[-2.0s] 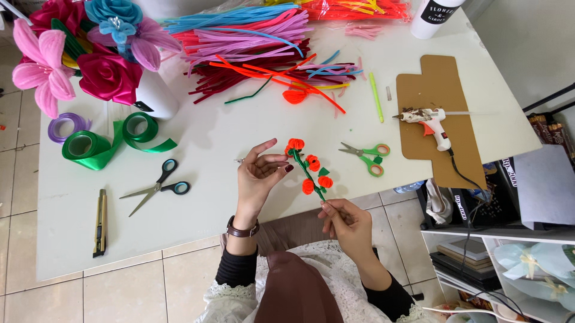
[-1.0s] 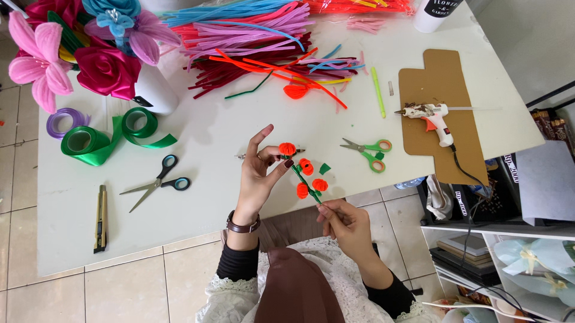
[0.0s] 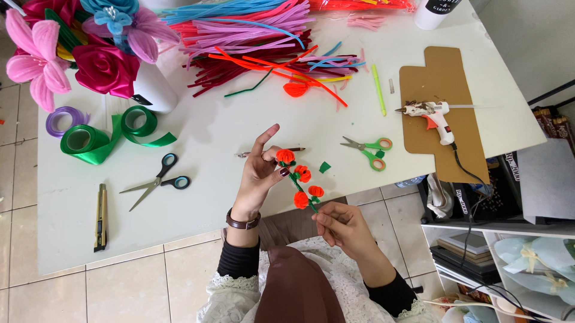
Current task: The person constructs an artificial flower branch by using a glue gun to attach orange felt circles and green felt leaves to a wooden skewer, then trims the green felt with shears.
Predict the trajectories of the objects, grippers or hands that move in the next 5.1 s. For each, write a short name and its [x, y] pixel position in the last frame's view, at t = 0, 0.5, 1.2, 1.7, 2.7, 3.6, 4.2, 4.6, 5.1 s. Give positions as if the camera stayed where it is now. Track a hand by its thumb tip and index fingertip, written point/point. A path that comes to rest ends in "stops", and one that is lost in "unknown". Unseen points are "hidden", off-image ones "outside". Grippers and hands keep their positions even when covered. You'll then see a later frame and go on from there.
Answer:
green stem with orange flowers: [298, 182] [295, 187] [294, 188] [295, 188] [318, 174] [318, 177] [308, 177] [305, 179] [301, 183]
left hand: [290, 170]/[275, 128] [289, 180]/[280, 131] [286, 185]/[291, 137] [285, 183]/[292, 136] [253, 166]/[250, 164] [267, 169]/[268, 167] [287, 171]/[286, 147] [296, 167]/[304, 164] [299, 174]/[302, 168]
right hand: [319, 215]/[317, 219] [318, 220]/[318, 224] [316, 224]/[316, 227] [317, 225]/[316, 228] [331, 210]/[326, 215] [328, 201]/[320, 205] [318, 204]/[313, 209] [316, 208]/[312, 215] [314, 212]/[311, 218]

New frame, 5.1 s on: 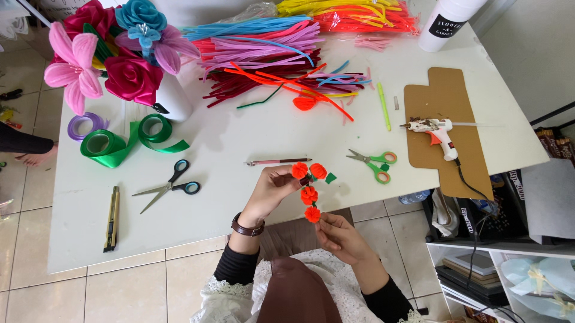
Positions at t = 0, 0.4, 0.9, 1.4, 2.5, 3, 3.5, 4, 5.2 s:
green stem with orange flowers: [309, 191] [315, 191] [314, 193] [311, 182] [307, 177] [315, 188] [317, 197] [319, 182] [310, 197]
left hand: [308, 181]/[311, 176] [310, 181]/[311, 179] [300, 179]/[316, 177] [307, 179]/[305, 172] [312, 175]/[306, 164] [299, 194]/[289, 170] [297, 200]/[292, 183] [303, 198]/[290, 179] [313, 202]/[312, 195]
right hand: [320, 221]/[317, 227] [320, 230]/[323, 234] [321, 231]/[327, 235] [318, 219]/[314, 221] [314, 208]/[306, 207] [328, 211]/[320, 211] [332, 216]/[325, 214] [325, 209]/[319, 212] [320, 218]/[314, 222]

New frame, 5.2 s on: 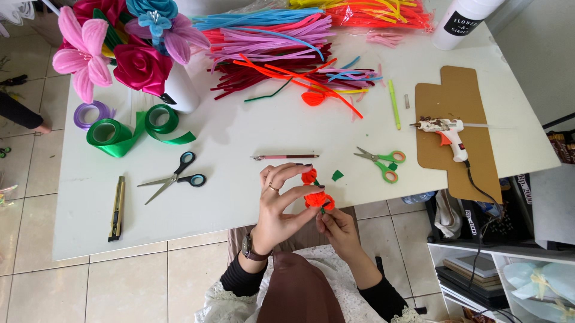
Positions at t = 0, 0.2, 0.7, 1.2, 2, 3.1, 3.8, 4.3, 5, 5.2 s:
green stem with orange flowers: [317, 194] [324, 203] [336, 225] [324, 187] [314, 181] [307, 184] [306, 185] [308, 182] [304, 186] [310, 180]
left hand: [321, 199]/[321, 192] [319, 234]/[304, 180] [337, 234]/[336, 209] [293, 191]/[292, 163] [303, 193]/[301, 177] [304, 196]/[297, 181] [298, 191]/[296, 183] [315, 207]/[314, 200] [310, 204]/[311, 199] [294, 202]/[301, 205]
right hand: [325, 215]/[319, 219] [325, 217]/[318, 226] [324, 228]/[321, 229] [326, 217]/[317, 223] [324, 216]/[320, 221] [328, 217]/[319, 215] [331, 216]/[325, 211] [331, 207]/[322, 204] [335, 210]/[326, 205] [337, 209]/[327, 203]

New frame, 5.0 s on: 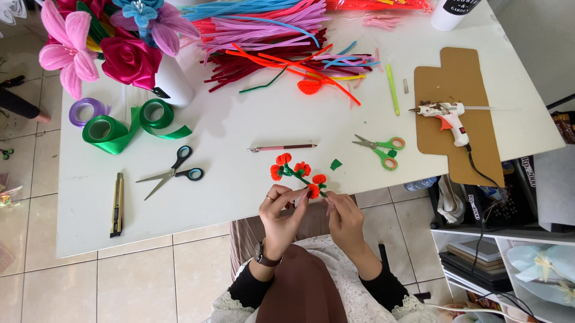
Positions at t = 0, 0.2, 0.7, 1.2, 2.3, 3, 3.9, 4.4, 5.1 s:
green stem with orange flowers: [301, 177] [307, 170] [303, 172] [303, 171] [316, 157] [305, 166] [317, 148] [317, 143] [316, 148]
left hand: [307, 195]/[308, 190] [291, 194]/[298, 196] [311, 195]/[310, 190] [283, 229]/[288, 235] [297, 173]/[294, 166] [296, 168]/[297, 167] [174, 202]/[176, 217] [300, 160]/[299, 155] [310, 150]/[314, 152]
right hand: [333, 200]/[324, 195] [335, 198]/[325, 194] [337, 198]/[329, 192] [341, 194]/[328, 188] [344, 185]/[336, 177] [339, 184]/[329, 177] [349, 171]/[342, 165] [356, 165]/[347, 159] [349, 165]/[340, 158]

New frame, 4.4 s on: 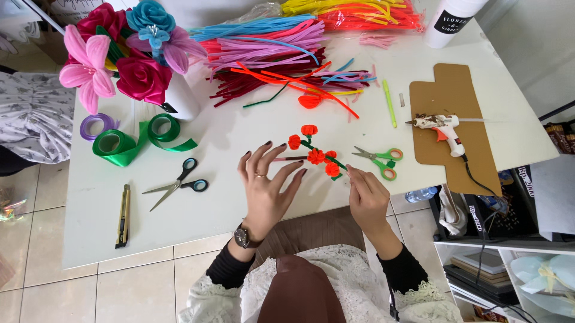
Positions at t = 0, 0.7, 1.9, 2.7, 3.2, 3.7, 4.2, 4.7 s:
green stem with orange flowers: [318, 153] [317, 159] [319, 155] [314, 163] [311, 164] stops
left hand: [302, 170]/[300, 164] [311, 160]/[315, 161] [320, 165]/[312, 147] [312, 168]/[310, 160] [315, 174]/[312, 156] [309, 174]/[311, 166] [310, 180]/[306, 158] [312, 179]/[307, 163]
right hand: [355, 174]/[347, 169] [349, 174]/[340, 167] [356, 174]/[347, 169] [354, 179]/[343, 174] [352, 181]/[340, 175] stops

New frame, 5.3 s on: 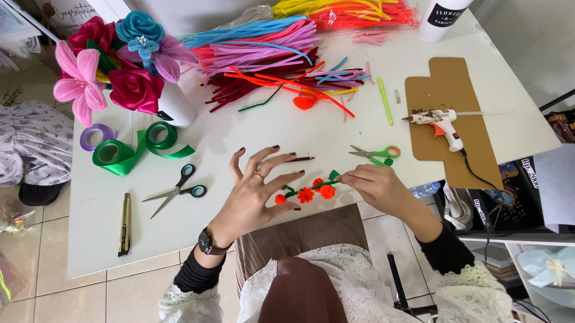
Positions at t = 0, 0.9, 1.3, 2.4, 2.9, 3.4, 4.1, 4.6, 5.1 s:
green stem with orange flowers: [305, 191] [314, 195] stops
left hand: [299, 206]/[301, 177] [307, 207]/[313, 198] [306, 211]/[315, 194] [310, 215]/[316, 196] [306, 208]/[312, 199] [310, 214]/[318, 194] [309, 210]/[313, 201] [310, 209]/[312, 201] [307, 208]/[308, 196]

